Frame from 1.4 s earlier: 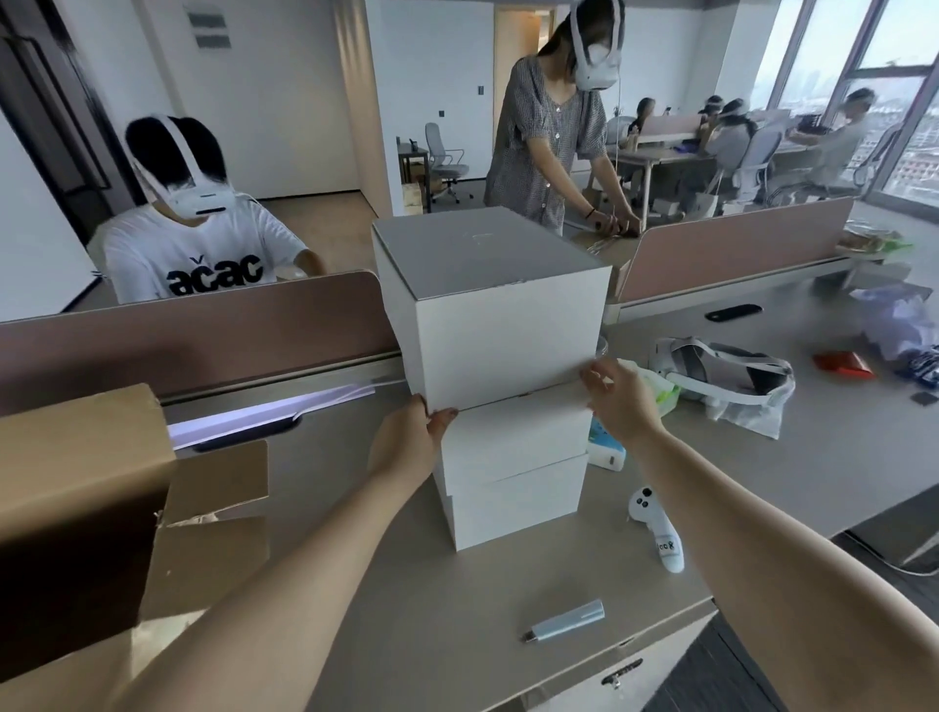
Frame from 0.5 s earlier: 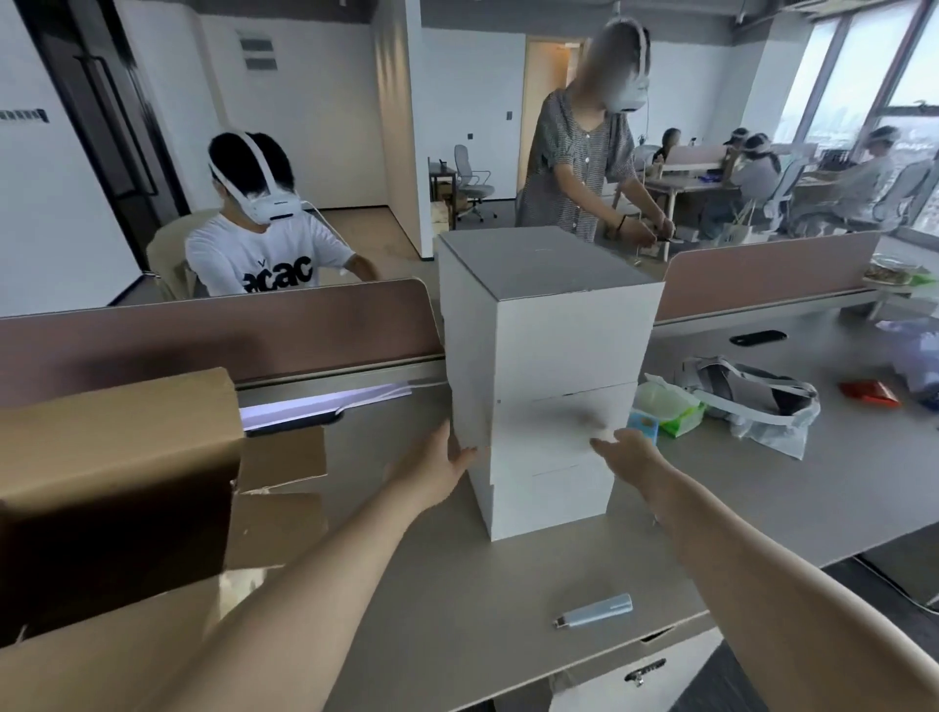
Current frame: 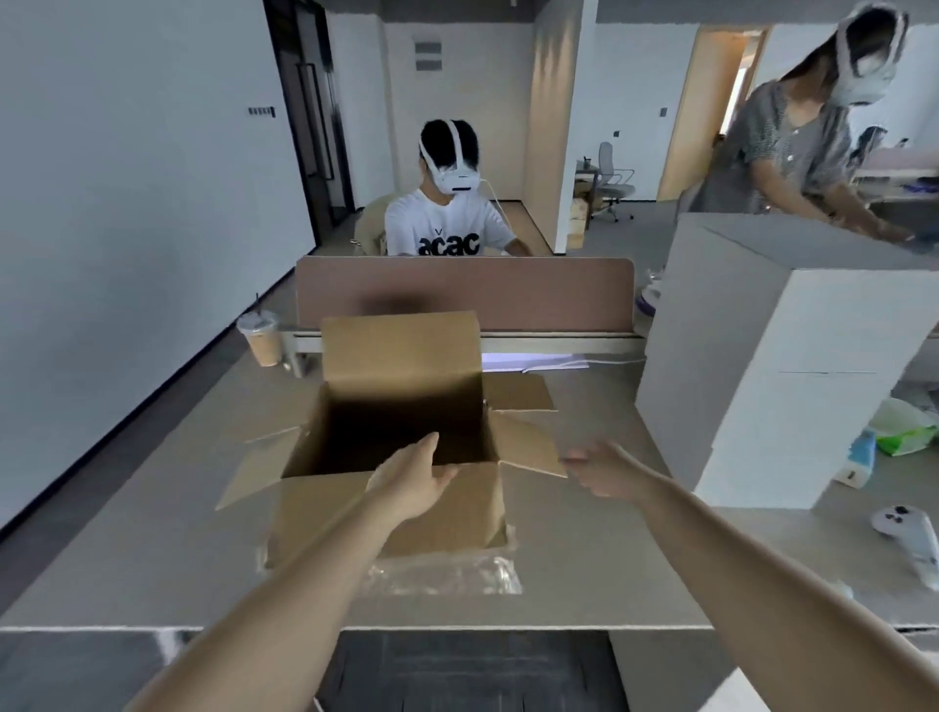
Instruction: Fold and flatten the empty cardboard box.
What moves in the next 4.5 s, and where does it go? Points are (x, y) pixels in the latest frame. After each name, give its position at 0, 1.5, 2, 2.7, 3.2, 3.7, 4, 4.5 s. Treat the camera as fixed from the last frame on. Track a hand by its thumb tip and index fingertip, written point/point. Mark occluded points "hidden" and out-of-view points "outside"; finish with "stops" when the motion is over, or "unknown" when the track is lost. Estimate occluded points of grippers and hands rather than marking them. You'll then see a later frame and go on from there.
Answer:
brown cardboard box: (399, 448) (428, 471) (433, 470) (462, 428) (463, 437) (454, 445) (445, 458) (436, 451)
left hand: (455, 464)/(431, 427) (269, 421)/(278, 443) (290, 369)/(297, 393) (348, 356)/(318, 328) (376, 425)/(364, 442) (359, 422)/(344, 442) (347, 437)/(331, 462) (425, 433)/(392, 395)
right hand: (558, 463)/(567, 469) (512, 417)/(512, 431) (521, 389)/(524, 408) (543, 332)/(541, 353) (532, 430)/(563, 425) (524, 429)/(555, 450) (519, 444)/(550, 466) (566, 471)/(597, 482)

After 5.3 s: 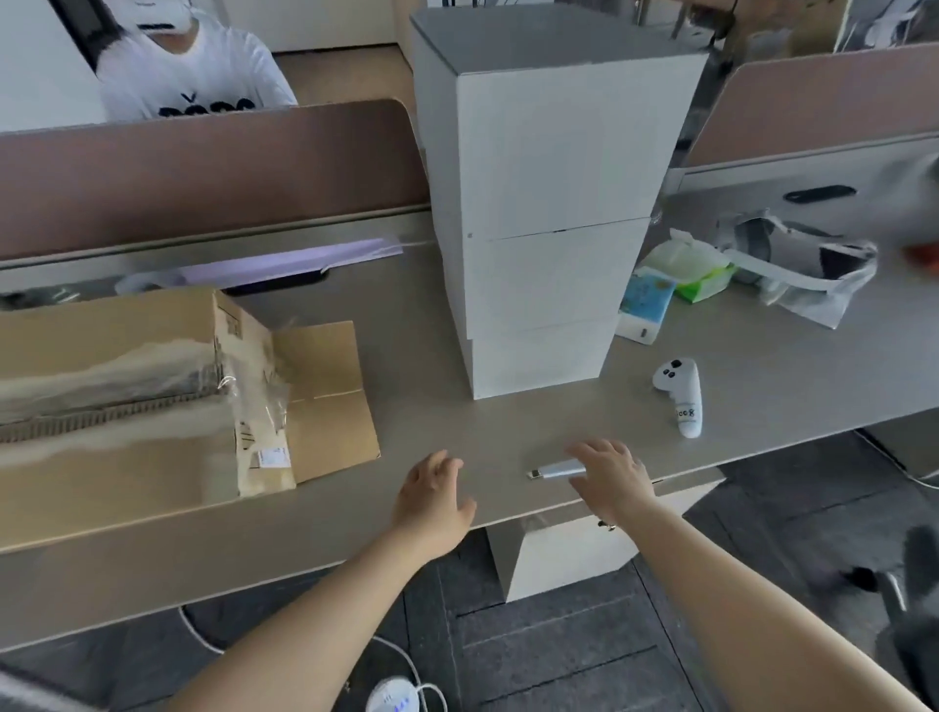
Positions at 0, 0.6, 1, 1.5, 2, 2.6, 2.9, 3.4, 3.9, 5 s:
brown cardboard box: (132, 411) (96, 419) (77, 427) outside outside outside outside (29, 434) (20, 414) (187, 357)
light blue utility knife: (558, 470) (445, 425) (285, 407) (52, 512) (35, 502) (33, 486) (68, 421) (92, 409) (104, 384) (275, 391)
left hand: (472, 489)/(456, 451) (301, 440)/(249, 391) (205, 457)/(147, 399) (18, 534)/(9, 489) (4, 543)/(1, 504) outside outside outside outside (226, 465)/(177, 438)
right hand: (572, 472)/(564, 441) (458, 429)/(455, 419) (295, 405)/(290, 401) (70, 501)/(68, 488) (56, 489)/(65, 478) (50, 468)/(60, 462) (95, 408)/(101, 398) (89, 397)/(118, 403) (125, 382)/(147, 386) (278, 389)/(291, 397)

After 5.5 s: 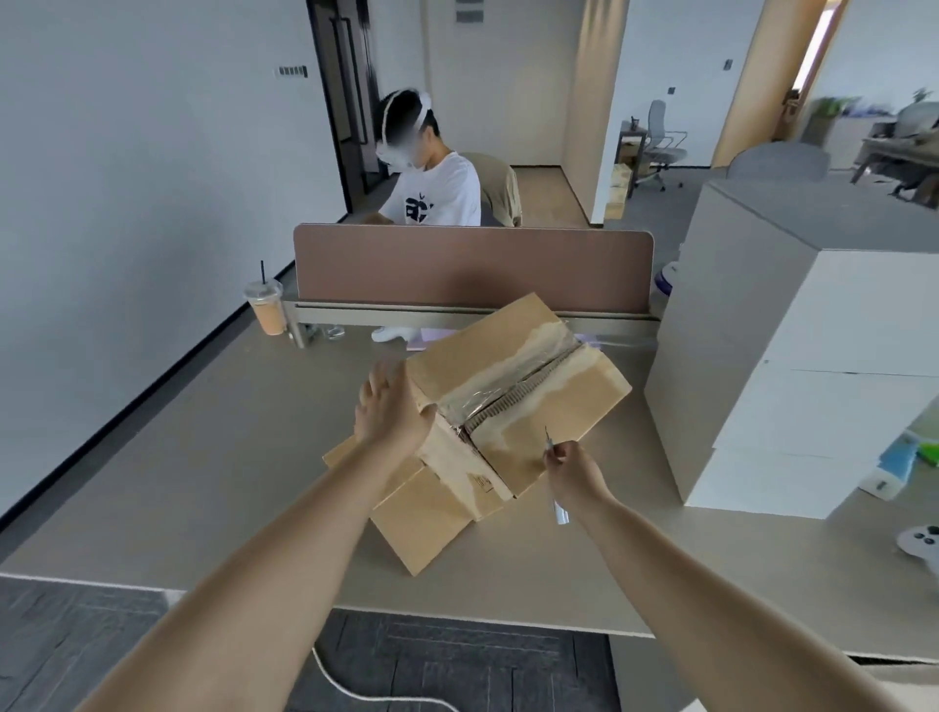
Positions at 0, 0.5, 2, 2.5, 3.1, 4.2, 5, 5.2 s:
brown cardboard box: (499, 411) (505, 428) (523, 459) (525, 453) (515, 453) (468, 457) (420, 505) (421, 507)
light blue utility knife: (556, 477) (568, 443) (518, 504) (520, 498) (557, 504) (554, 467) (325, 462) (306, 460)
left hand: (433, 400)/(400, 356) (433, 427)/(417, 378) (449, 476)/(482, 459) (450, 473)/(485, 447) (438, 476)/(461, 452) (469, 527)/(450, 468) (284, 532)/(300, 482) (272, 533)/(296, 482)
right hand: (550, 448)/(550, 455) (568, 436)/(558, 455) (523, 506)/(530, 502) (529, 497)/(532, 496) (556, 499)/(557, 495) (548, 463)/(551, 466) (327, 462)/(320, 456) (314, 456)/(308, 451)

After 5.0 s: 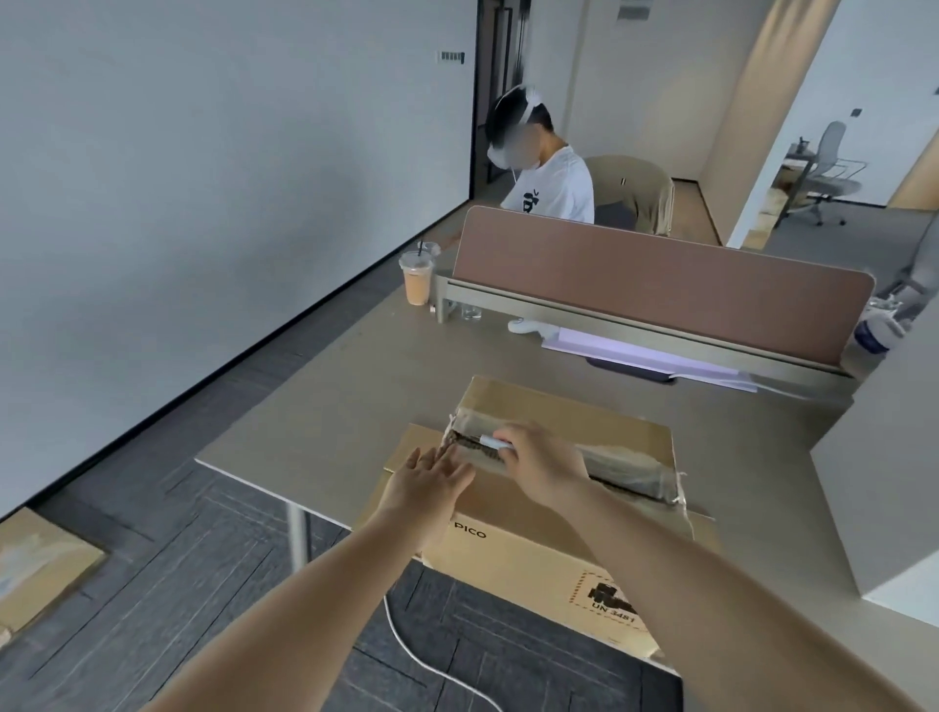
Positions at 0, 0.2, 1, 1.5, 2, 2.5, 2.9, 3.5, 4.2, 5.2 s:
brown cardboard box: (550, 506) (550, 508) (552, 505) (544, 508) (538, 500) (548, 499) (525, 486) (525, 486) (545, 505) (566, 491)
light blue utility knife: (497, 443) (475, 432) (550, 468) (651, 503) (752, 533) (897, 571) outside outside hidden hidden
left hand: (447, 499)/(467, 455) (436, 496)/(462, 453) (503, 491)/(492, 454) (568, 522)/(528, 463) (620, 526)/(571, 471) (672, 523)/(613, 469) (932, 664)/(897, 594) (922, 698)/(906, 654) (673, 559)/(598, 471) (606, 532)/(564, 460)
right hand: (502, 444)/(492, 436) (488, 435)/(479, 428) (580, 469)/(560, 464) (661, 500)/(634, 491) (732, 524)/(696, 499) (825, 542)/(797, 537) outside outside (710, 501)/(702, 466) (679, 395)/(704, 398)

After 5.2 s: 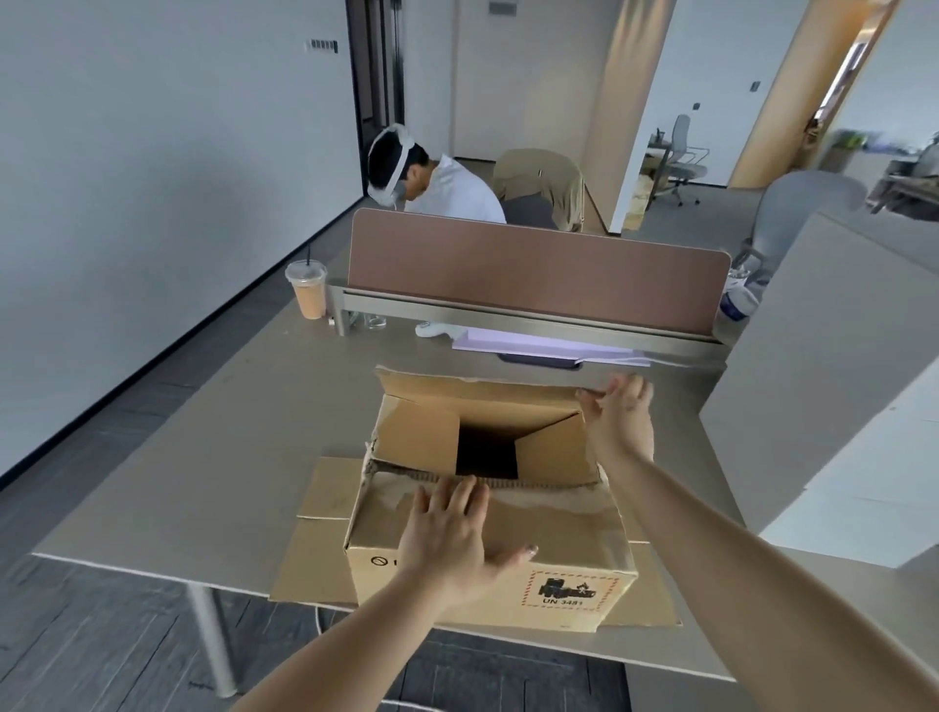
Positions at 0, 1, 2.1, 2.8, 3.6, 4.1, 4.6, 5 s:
brown cardboard box: (491, 499) (466, 482) (466, 494) (481, 494) (472, 510) (473, 512) (494, 496) (498, 497)
left hand: (532, 545)/(484, 473) (480, 484)/(445, 446) (361, 369)/(353, 381) (360, 400)/(345, 405) (460, 529)/(445, 514) (463, 529)/(447, 522) (466, 515)/(439, 503) (487, 507)/(442, 481)
right hand: (585, 390)/(607, 389) (550, 418)/(560, 444) (493, 470)/(520, 438) (475, 502)/(537, 450) (501, 508)/(532, 447) (507, 512)/(529, 452) (628, 454)/(639, 398) (632, 516)/(627, 485)

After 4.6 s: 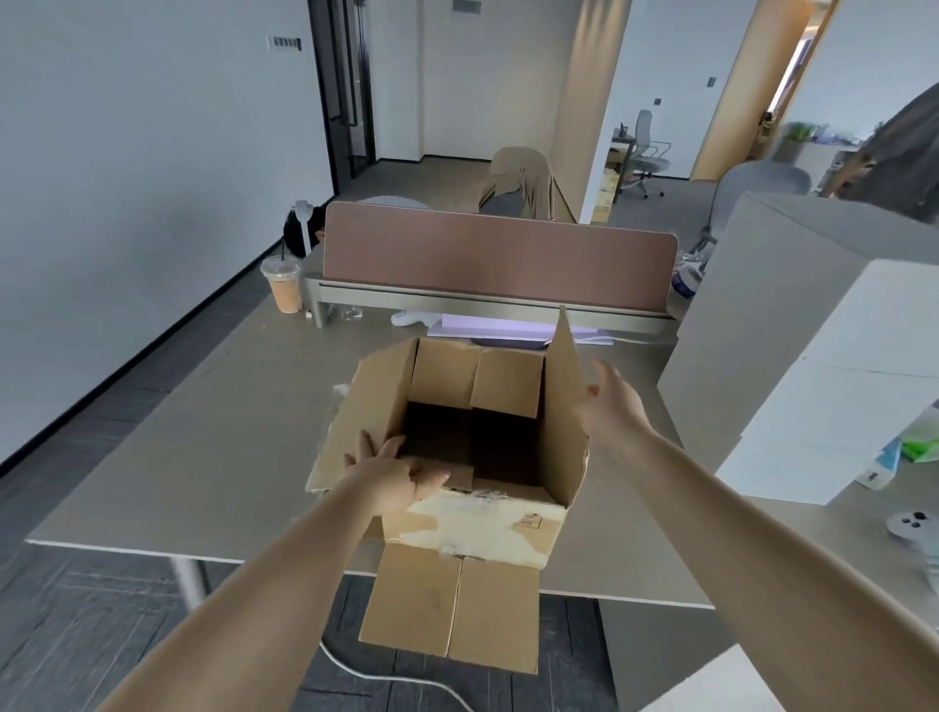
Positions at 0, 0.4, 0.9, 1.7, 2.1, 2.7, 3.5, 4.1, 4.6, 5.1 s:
brown cardboard box: (469, 462) (478, 465) (467, 466) (465, 447) (438, 466) (434, 454) (448, 457) (446, 458) (444, 455) (453, 454)
left hand: (442, 472)/(418, 467) (461, 464)/(421, 447) (473, 453)/(443, 446) (400, 487)/(368, 410) (331, 450)/(361, 389) (345, 395)/(358, 329) (344, 433)/(326, 408) (387, 407)/(367, 426) (299, 372)/(315, 412) (304, 442)/(294, 443)
right hand: (582, 407)/(591, 359) (589, 464)/(585, 439) (532, 494)/(561, 488) (498, 461)/(501, 480) (494, 451)/(508, 413) (473, 436)/(472, 388) (564, 427)/(545, 403) (543, 423)/(520, 386) (528, 429)/(524, 381) (539, 422)/(547, 386)

